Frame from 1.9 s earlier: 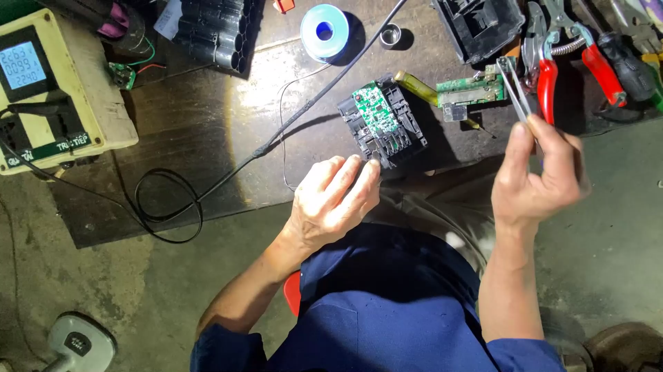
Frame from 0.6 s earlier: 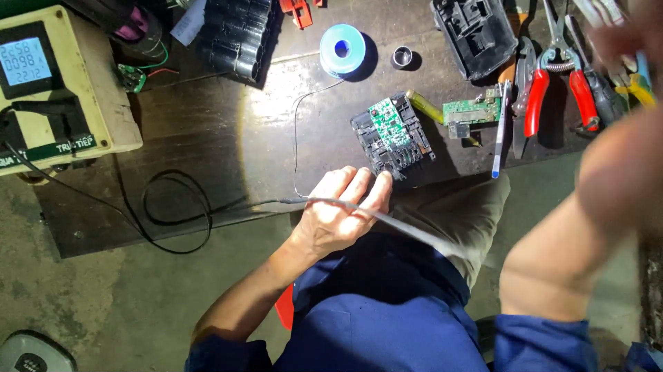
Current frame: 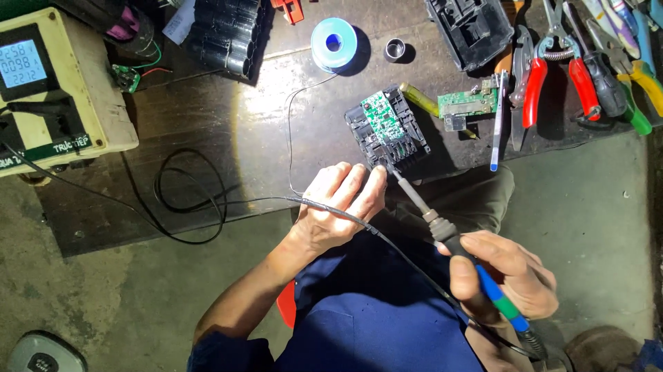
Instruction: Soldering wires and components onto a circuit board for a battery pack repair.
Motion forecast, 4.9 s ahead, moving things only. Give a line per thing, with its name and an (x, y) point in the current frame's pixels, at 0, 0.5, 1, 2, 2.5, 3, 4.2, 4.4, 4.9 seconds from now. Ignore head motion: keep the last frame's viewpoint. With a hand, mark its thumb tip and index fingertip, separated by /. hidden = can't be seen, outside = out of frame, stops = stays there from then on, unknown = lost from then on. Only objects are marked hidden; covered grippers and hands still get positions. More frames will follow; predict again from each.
blue and green soldering iron: (461, 253) (442, 243) (439, 238) stops
thin solder wire: (290, 139) (290, 139) (290, 139) (290, 139) (305, 91) (287, 151) (305, 139) stops
left hand: (381, 178)/(381, 170) (381, 180)/(382, 169) (382, 180)/(382, 170) (365, 285)/(354, 283) (303, 117)/(311, 109) (307, 203)/(307, 194) (347, 173)/(357, 172) (349, 171)/(357, 171) (350, 169)/(358, 170)
right hand: (457, 254)/(466, 242) (429, 238)/(438, 229) (425, 234)/(432, 224) (428, 226)/(437, 220) (422, 249)/(424, 264) (420, 240)/(430, 220) (417, 228)/(428, 223) (418, 228)/(430, 226) (417, 223)/(431, 228)

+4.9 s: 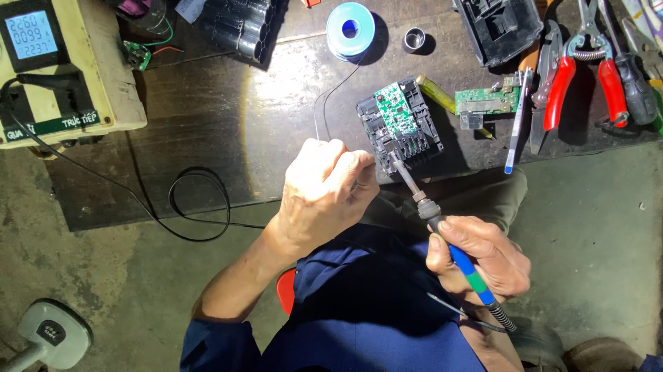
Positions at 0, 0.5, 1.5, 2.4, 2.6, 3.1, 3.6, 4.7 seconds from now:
thin solder wire: (315, 124) (318, 122) (322, 119) (322, 117) (325, 117) (316, 125) (297, 134) (307, 125)
left hand: (358, 162)/(367, 164) (363, 162)/(370, 162) (373, 154)/(369, 165) (377, 155)/(371, 165) (376, 155)/(372, 167) (354, 168)/(360, 174) (323, 176)/(325, 175) (348, 179)/(340, 171)

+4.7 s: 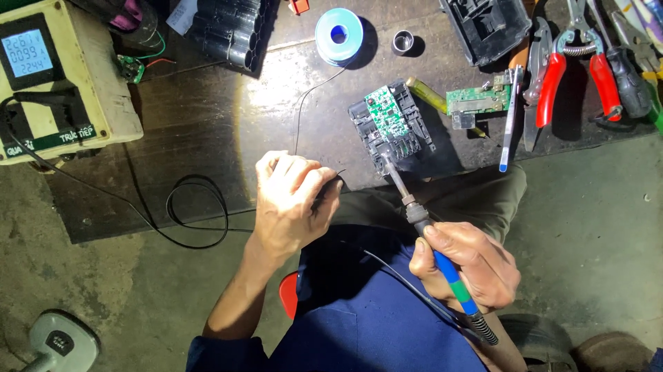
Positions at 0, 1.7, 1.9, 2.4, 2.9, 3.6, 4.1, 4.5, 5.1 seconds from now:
yellow tester screwdriver: (436, 101) (294, 183) (302, 176) (336, 206) (329, 195) stops
left hand: (341, 184)/(332, 176) (191, 137)/(288, 112) (297, 177)/(282, 164) (352, 206)/(348, 195) (349, 194)/(338, 182) stops

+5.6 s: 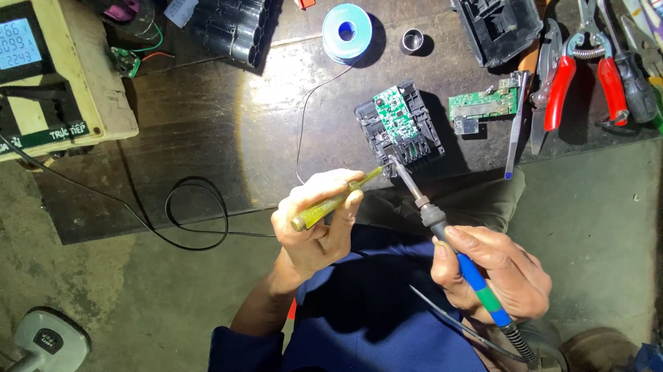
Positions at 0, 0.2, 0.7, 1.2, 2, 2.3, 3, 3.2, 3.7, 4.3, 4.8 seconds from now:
blue and green soldering iron: (455, 249) (452, 248) (465, 259) (492, 278) (496, 278) (498, 279) (499, 285) (496, 283) (493, 282) (477, 274) (455, 256)
right hand: (441, 238)/(448, 229) (442, 234)/(446, 228) (464, 251)/(461, 249) (488, 284)/(499, 273) (500, 291)/(510, 277) (502, 290)/(512, 279) (505, 297)/(512, 285) (503, 296)/(512, 282) (499, 292)/(506, 281) (471, 282)/(483, 273) (444, 256)/(455, 250)

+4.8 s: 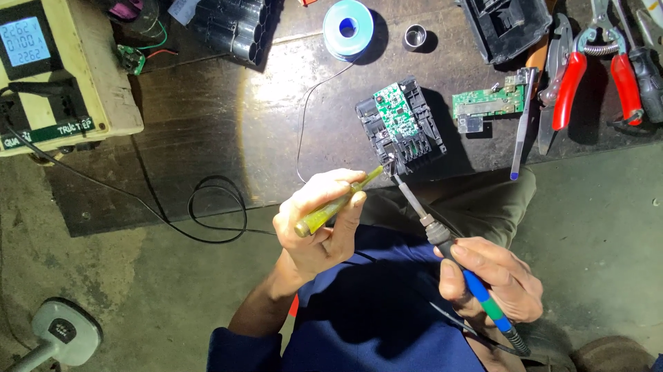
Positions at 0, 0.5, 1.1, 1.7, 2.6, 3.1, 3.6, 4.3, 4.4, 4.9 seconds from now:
thin solder wire: (300, 138) (300, 138) (300, 138) (300, 138) (322, 144) (329, 143) (329, 142) (327, 141) (329, 142) (337, 135)
yellow tester screwdriver: (339, 202) (289, 200) (211, 160) (231, 107) stops
left hand: (358, 196)/(348, 188) (309, 192)/(288, 185) (220, 153)/(217, 150) (219, 139)/(222, 141) (351, 197)/(353, 193) (367, 191)/(366, 191) (365, 186)/(364, 191) (362, 184)/(364, 193) (362, 184)/(364, 193) (354, 186)/(368, 193)
right hand: (444, 256)/(456, 250) (446, 241)/(450, 243) (448, 244)/(457, 240) (449, 239)/(455, 239) (448, 239)/(456, 237) (450, 239)/(454, 239) (447, 240)/(450, 242) stops

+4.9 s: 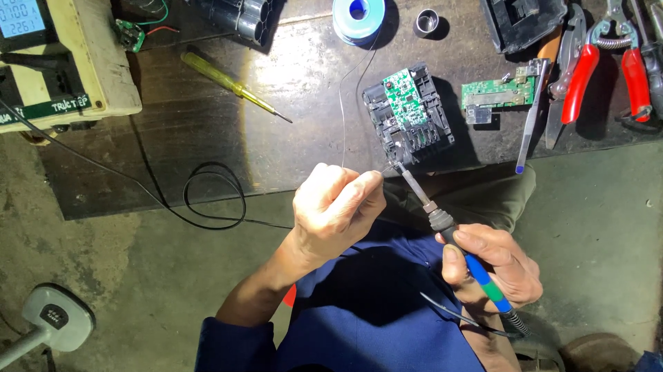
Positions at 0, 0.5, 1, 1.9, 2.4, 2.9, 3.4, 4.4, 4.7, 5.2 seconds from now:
blue and green soldering iron: (460, 246) (459, 245) (459, 247) (458, 247) (462, 247) (465, 252) (462, 250) (460, 251) (464, 257) (469, 257)
thin solder wire: (344, 122) (347, 119) (353, 119) (355, 119) (316, 112) stops
yellow tester screwdriver: (236, 88) (236, 88) (236, 88) (236, 88) (236, 88) (226, 93) (342, 165) (346, 147) (344, 146) (340, 148)
left hand: (361, 174)/(375, 181) (370, 176)/(379, 170) (372, 175)/(381, 172) (377, 176)/(383, 171) (227, 108)/(231, 124) (232, 93)/(239, 115) (373, 169)/(369, 158) (383, 156)/(370, 149) (382, 156)/(369, 147) (378, 155)/(366, 150)
right hand: (448, 233)/(452, 237) (450, 231)/(455, 231) (449, 233)/(451, 237) (448, 233)/(450, 238) (442, 229)/(452, 236) (447, 237)/(458, 235) (462, 233)/(456, 239) (453, 230)/(454, 238) (453, 249)/(459, 245) (450, 255)/(463, 248)

